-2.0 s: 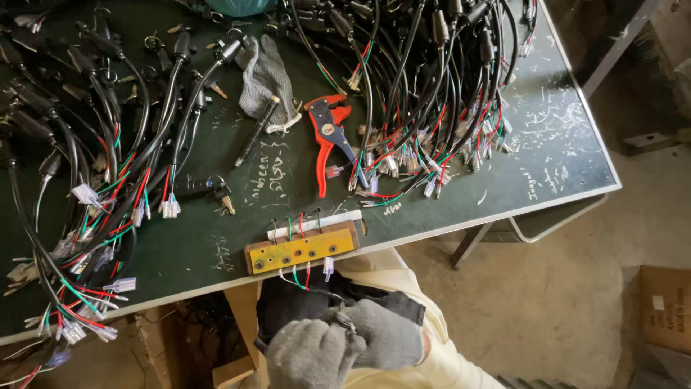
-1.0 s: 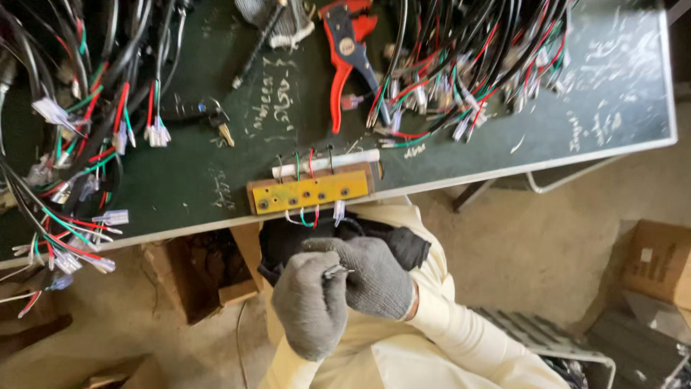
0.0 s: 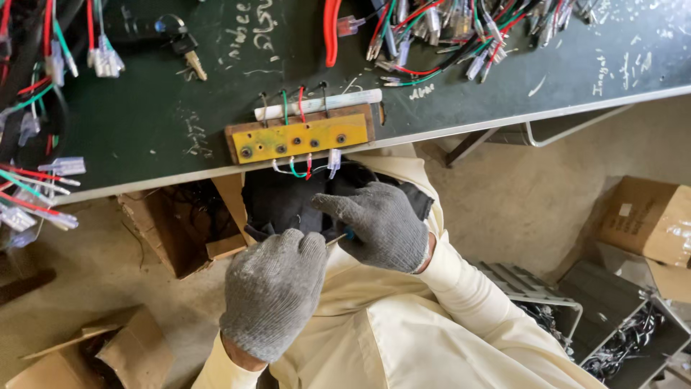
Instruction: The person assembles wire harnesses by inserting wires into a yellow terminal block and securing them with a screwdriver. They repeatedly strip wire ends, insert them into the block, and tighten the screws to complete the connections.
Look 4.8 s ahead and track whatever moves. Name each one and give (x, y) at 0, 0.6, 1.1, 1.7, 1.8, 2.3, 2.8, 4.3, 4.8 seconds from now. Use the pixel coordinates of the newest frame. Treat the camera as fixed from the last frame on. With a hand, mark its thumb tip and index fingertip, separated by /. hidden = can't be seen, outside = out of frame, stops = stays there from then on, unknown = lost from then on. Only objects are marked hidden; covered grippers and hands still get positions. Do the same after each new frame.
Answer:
black key-switch wire harness: (343, 205) (345, 227) (414, 205) hidden hidden hidden hidden hidden hidden
black key-switch wire harness: hidden hidden hidden hidden hidden hidden outside (342, 236) (356, 204)
left hand: (323, 254)/(312, 252) (354, 296)/(310, 241) (425, 195)/(422, 177) (289, 38)/outside outside outside (336, 134)/(338, 107) (308, 185)/(305, 180) (330, 197)/(327, 190)
right hand: (339, 233)/(317, 199) (359, 285)/(354, 278) (496, 191)/(540, 122) (444, 142)/(466, 87) (435, 137)/(449, 87) (423, 154)/(427, 113) (485, 132)/(439, 80) (363, 193)/(359, 185) (349, 198)/(342, 173)

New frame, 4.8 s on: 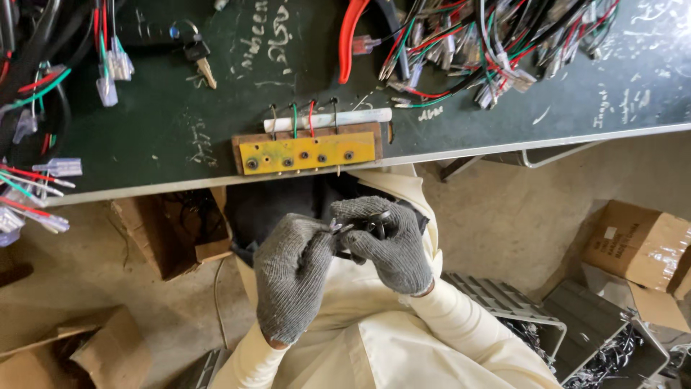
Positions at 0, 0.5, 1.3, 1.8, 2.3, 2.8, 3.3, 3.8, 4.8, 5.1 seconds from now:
black key-switch wire harness: (351, 243) (358, 236) (357, 244) (357, 245) (356, 246) (342, 263) (338, 257) (349, 261) (347, 219) (337, 211)
left hand: (328, 237)/(325, 232) (340, 240)/(336, 231) (333, 243)/(330, 242) (332, 241)/(330, 240) (330, 241)/(328, 241) (305, 228)/(305, 220) (299, 234)/(294, 229) (327, 242)/(322, 235) (304, 216)/(302, 212) (284, 200)/(282, 199)
right hand: (344, 235)/(338, 210) (346, 230)/(347, 223) (341, 240)/(342, 234) (342, 237)/(344, 231) (341, 236)/(344, 234) (349, 223)/(336, 199) (345, 217)/(332, 208) (344, 211)/(332, 204) (337, 189)/(341, 199) (336, 180)/(345, 186)

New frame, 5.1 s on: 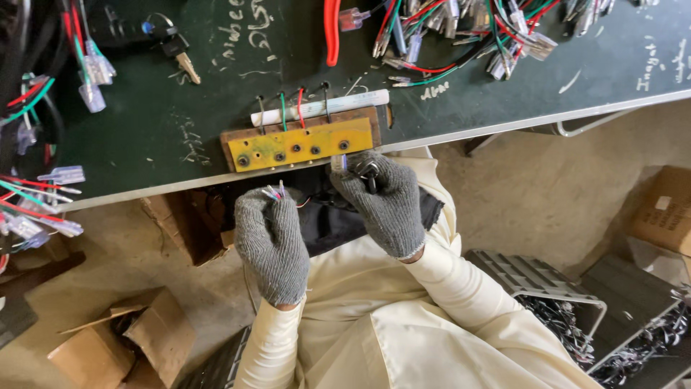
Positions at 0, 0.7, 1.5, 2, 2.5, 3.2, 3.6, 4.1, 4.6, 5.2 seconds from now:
black key-switch wire harness: (337, 205) (334, 200) (338, 199) (343, 203) (339, 201) (335, 205) (337, 206) (338, 210) (340, 214) (320, 222)
left hand: (281, 197)/(279, 196) (274, 184)/(271, 193) (311, 184)/(302, 190) (315, 170)/(308, 176) (300, 180)/(292, 190) (284, 184)/(279, 188) (282, 176)/(278, 188) (283, 166)/(274, 179) (311, 214)/(303, 211) (315, 237)/(300, 219)
right hand: (334, 173)/(344, 178) (334, 170)/(355, 188) (336, 173)/(352, 184) (335, 174)/(347, 181) (334, 173)/(351, 184) (335, 174)/(341, 176) (337, 174)/(348, 181) (342, 179)/(344, 174) (344, 232)/(341, 208) (329, 268)/(324, 259)

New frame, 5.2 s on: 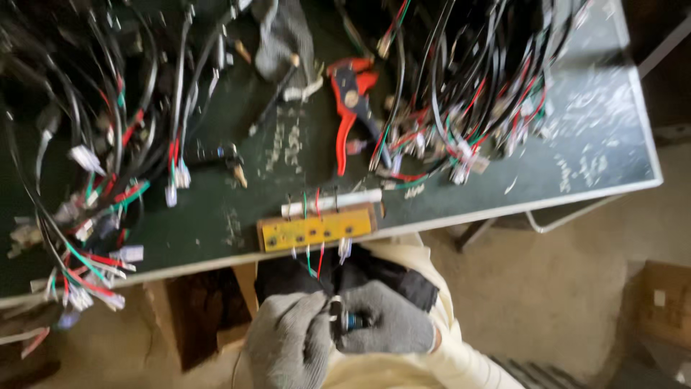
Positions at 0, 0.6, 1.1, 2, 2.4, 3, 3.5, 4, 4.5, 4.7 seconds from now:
black key-switch wire harness: (333, 297) (350, 267) (353, 265) (355, 265) (357, 262) (355, 274) (346, 281) (347, 278) (354, 281) (354, 309)
left hand: (329, 309)/(319, 290) (340, 317)/(342, 297) (339, 309)/(334, 297) (335, 313)/(314, 319) (336, 312)/(315, 323) (306, 328)/(292, 328) (299, 325)/(294, 317) (326, 313)/(315, 306) (351, 329)/(352, 312) (365, 372)/(347, 304)
right hand: (338, 344)/(334, 336) (332, 337)/(334, 319) (333, 335)/(336, 311) (324, 328)/(339, 322) (326, 330)/(343, 319) (331, 329)/(335, 316) (330, 324)/(334, 313) (329, 328)/(335, 306) (344, 358)/(347, 342) outside/(363, 381)

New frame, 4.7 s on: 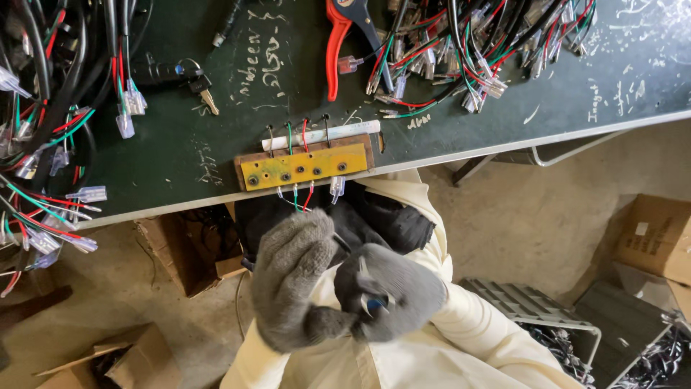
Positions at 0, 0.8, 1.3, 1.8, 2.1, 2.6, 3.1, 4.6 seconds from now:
black key-switch wire harness: (345, 246) (415, 289) (524, 25) hidden hidden hidden hidden hidden
black key-switch wire harness: (113, 52) (113, 52) (113, 52) (113, 52) (126, 12) (194, 106) (310, 266) (337, 267)
left hand: (356, 315)/(337, 245) (402, 298)/(400, 273) (503, 106)/(495, 38) (241, 93)/(216, 63) outside (237, 82)/(224, 82) (290, 255)/(265, 223) (314, 244)/(309, 237)
right hand: (360, 334)/(355, 316) (470, 267)/(432, 242) (555, 254)/(628, 151) (413, 172)/(426, 134) (407, 177)/(420, 147) (416, 211)/(448, 135) (472, 223)/(438, 242) (363, 218)/(357, 220)

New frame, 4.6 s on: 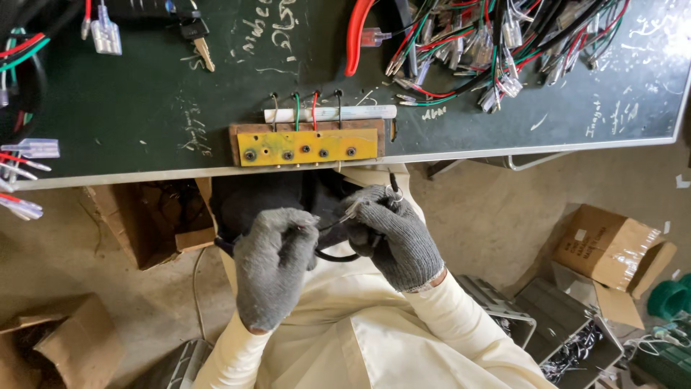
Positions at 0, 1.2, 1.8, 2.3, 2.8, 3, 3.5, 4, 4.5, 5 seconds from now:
black key-switch wire harness: (340, 257) (352, 248) (351, 246) (354, 246) (367, 251) (371, 253) (352, 250) (358, 222) (355, 198) (357, 192)
left hand: (310, 228)/(305, 221) (325, 240)/(323, 238) (319, 241)/(316, 239) (320, 237)/(319, 236) (328, 237)/(327, 234) (331, 237)/(330, 233) (305, 224)/(305, 220) (307, 219)/(305, 214) (295, 192)/(289, 197) (298, 183)/(289, 191)
right hand: (363, 206)/(355, 207) (335, 234)/(336, 223) (337, 234)/(334, 222) (330, 235)/(329, 230) (340, 237)/(338, 227) (344, 234)/(342, 226) (346, 217)/(343, 208) (339, 181)/(329, 182) (331, 182)/(335, 173) (329, 181)/(333, 176)

